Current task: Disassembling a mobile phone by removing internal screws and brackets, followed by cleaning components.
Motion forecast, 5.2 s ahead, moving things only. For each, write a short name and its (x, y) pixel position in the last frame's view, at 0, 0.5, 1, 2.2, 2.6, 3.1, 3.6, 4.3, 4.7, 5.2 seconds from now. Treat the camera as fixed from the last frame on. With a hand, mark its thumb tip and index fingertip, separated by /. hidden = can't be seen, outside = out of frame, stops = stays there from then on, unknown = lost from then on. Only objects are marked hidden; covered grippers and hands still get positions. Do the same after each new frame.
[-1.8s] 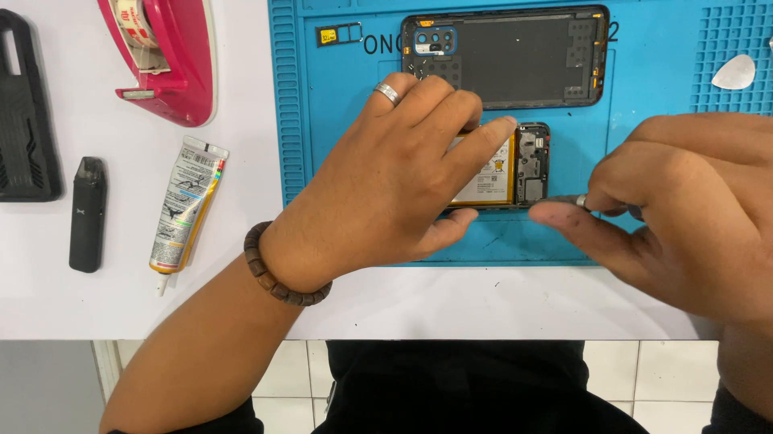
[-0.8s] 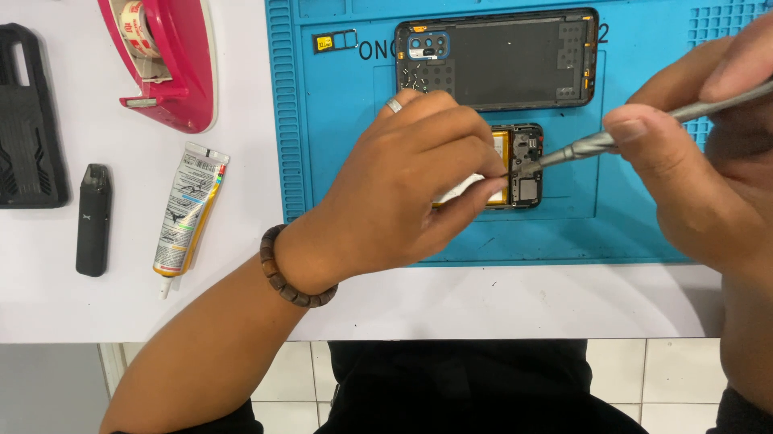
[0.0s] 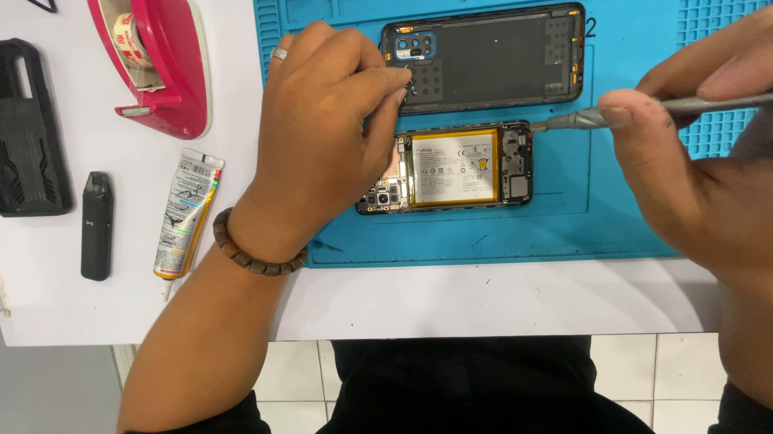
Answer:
silver precision screwdriver: (646, 112) (598, 151) (593, 165) (579, 193) (584, 190) (594, 203) (600, 195) (606, 195) stops
left hand: (397, 78)/(402, 81) (468, 240)/(489, 136) (460, 218)/(479, 134) (457, 217)/(475, 135) (459, 218)/(476, 136) stops
right hand: (607, 98)/(682, 85) (565, 153)/(620, 150) (568, 166)/(617, 160) (612, 188)/(594, 191) (559, 194)/(592, 186) (555, 194)/(611, 201) (553, 204)/(611, 183) (582, 218)/(616, 189) (584, 209)/(619, 169) (574, 200)/(620, 195)

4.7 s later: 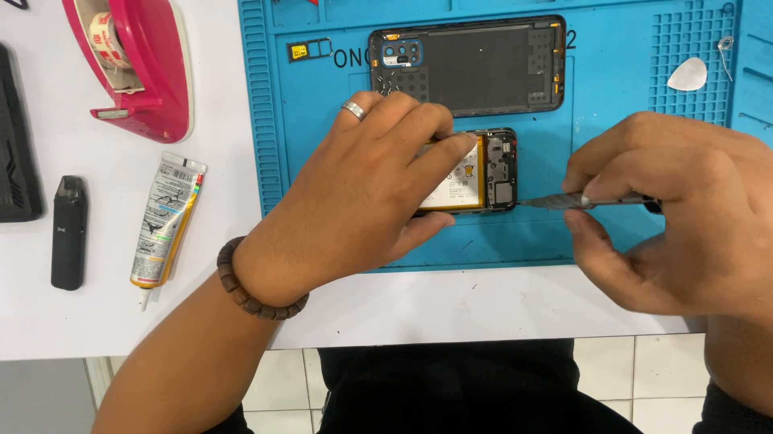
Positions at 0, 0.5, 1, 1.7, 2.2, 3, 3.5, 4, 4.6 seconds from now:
silver precision screwdriver: (588, 200) (592, 198) (637, 171) (643, 143) (617, 156) (585, 181) (590, 181) stops
left hand: (447, 221)/(464, 145) (449, 225)/(464, 146) (496, 212)/(490, 185) (378, 90)/(376, 96) (460, 173)/(449, 132) (450, 223)/(460, 157) stops
right hand: (567, 213)/(600, 175) (558, 205)/(601, 200) (624, 179)/(708, 151) (611, 144)/(686, 123) (591, 156)/(661, 126) (550, 184)/(603, 197) (557, 185)/(596, 184) (573, 189)/(602, 164) (570, 200)/(591, 149)

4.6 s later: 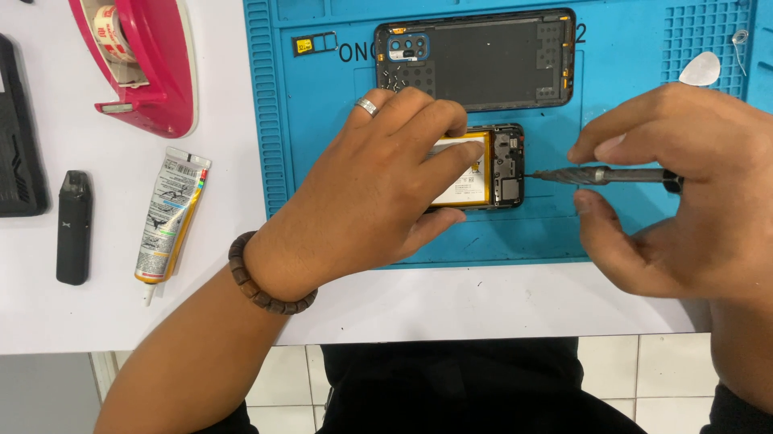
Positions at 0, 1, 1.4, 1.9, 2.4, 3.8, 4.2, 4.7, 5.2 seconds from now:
silver precision screwdriver: (604, 175) (614, 166) (651, 154) (653, 129) (647, 125) (688, 142) (581, 180) (558, 169) (557, 166)
left hand: (457, 221)/(469, 153) (461, 224)/(478, 150) (498, 206)/(499, 164) (426, 103)/(415, 118) (391, 81)/(390, 97) (446, 205)/(461, 141) (447, 210)/(463, 143) (445, 210)/(462, 143) (442, 204)/(462, 141)
right hand: (579, 198)/(601, 146) (581, 179)/(625, 154) (636, 156)/(711, 123) (653, 126)/(727, 101) (615, 121)/(687, 96) (690, 182)/(686, 123) (534, 189)/(552, 145) (520, 189)/(547, 143) (516, 184)/(544, 143)

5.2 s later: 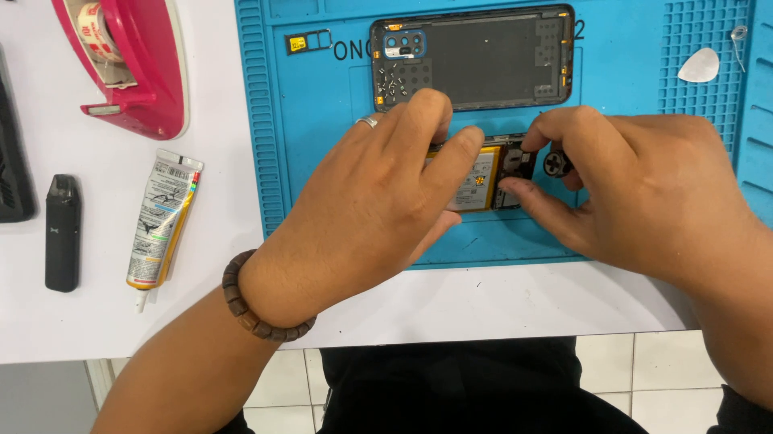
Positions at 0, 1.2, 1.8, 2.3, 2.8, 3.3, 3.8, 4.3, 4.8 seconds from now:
silver precision screwdriver: (557, 164) (545, 172) (553, 157) (567, 167) (648, 168) (717, 61) (663, 90) (654, 97) (574, 166)
black and silver speaker bracket: (516, 170) (511, 170) (519, 172) (532, 189) (573, 190) (654, 31) (632, 67) (621, 68) (623, 63)
left hand: (441, 203)/(461, 140) (435, 201)/(460, 140) (429, 181)/(465, 146) (435, 169)/(470, 142) (444, 203)/(467, 133) (449, 206)/(471, 130) (450, 215)/(474, 130) (448, 216)/(472, 128) (456, 224)/(486, 138)
right hand: (516, 182)/(543, 140) (514, 167)/(538, 141) (517, 179)/(552, 144) (529, 205)/(552, 179) (573, 194)/(601, 175) (657, 50)/(679, 33) (608, 105)/(644, 74) (597, 122)/(626, 69) (533, 168)/(513, 133)

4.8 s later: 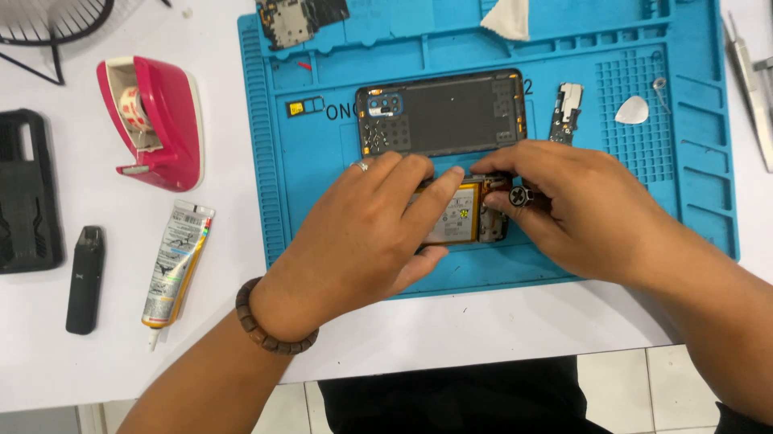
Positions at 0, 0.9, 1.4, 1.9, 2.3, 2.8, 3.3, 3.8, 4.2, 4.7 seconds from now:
silver precision screwdriver: (521, 195) (544, 172) (589, 117) (605, 73) (611, 112) stops
opened phone body with battery: (452, 215) (461, 206) (459, 206) (467, 204) (459, 201) (458, 188) (439, 194) (478, 227) stops
left hand: (439, 251)/(454, 176) (424, 261)/(432, 173) (425, 247)/(428, 184) (427, 253)/(433, 173) (424, 240)/(433, 164) (434, 226)/(443, 134) (457, 269)/(451, 110) (461, 290)/(487, 164) (465, 284)/(486, 165) (467, 288)/(487, 178)
right hand: (501, 199)/(481, 170) (553, 172)/(537, 153) (597, 118)/(592, 86) (606, 72)/(614, 56) (592, 83)/(610, 56) (476, 223)/(496, 124) (489, 294)/(522, 146) (519, 210)/(575, 214) (512, 208)/(550, 211) (508, 199)/(542, 191)

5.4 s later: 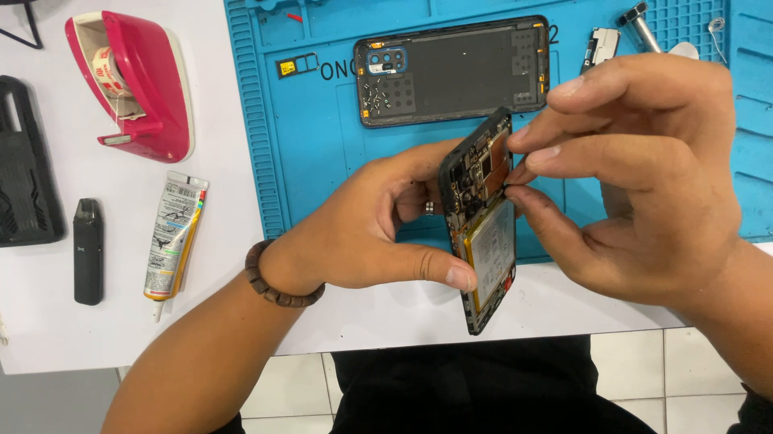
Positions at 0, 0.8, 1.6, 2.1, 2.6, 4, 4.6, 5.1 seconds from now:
opened phone body with battery: (481, 215) (482, 219) (442, 209) (436, 208) (444, 209) stops
white cleaning cloth: hidden hidden outside outside outside (417, 194) (428, 218) (427, 195)
left hand: (469, 280)/(502, 158) (472, 288)/(501, 150) (388, 159)/(344, 44) (396, 150)/(400, 123) (386, 156)/(369, 153) (416, 188)/(416, 176) (424, 220)/(442, 224) (420, 189)/(435, 181)
right hand: (521, 173)/(551, 161) (521, 173)/(551, 166) (467, 249)/(456, 165) (460, 254)/(440, 174) outside (467, 186)/(469, 140) (455, 213)/(451, 159) (469, 189)/(483, 146)

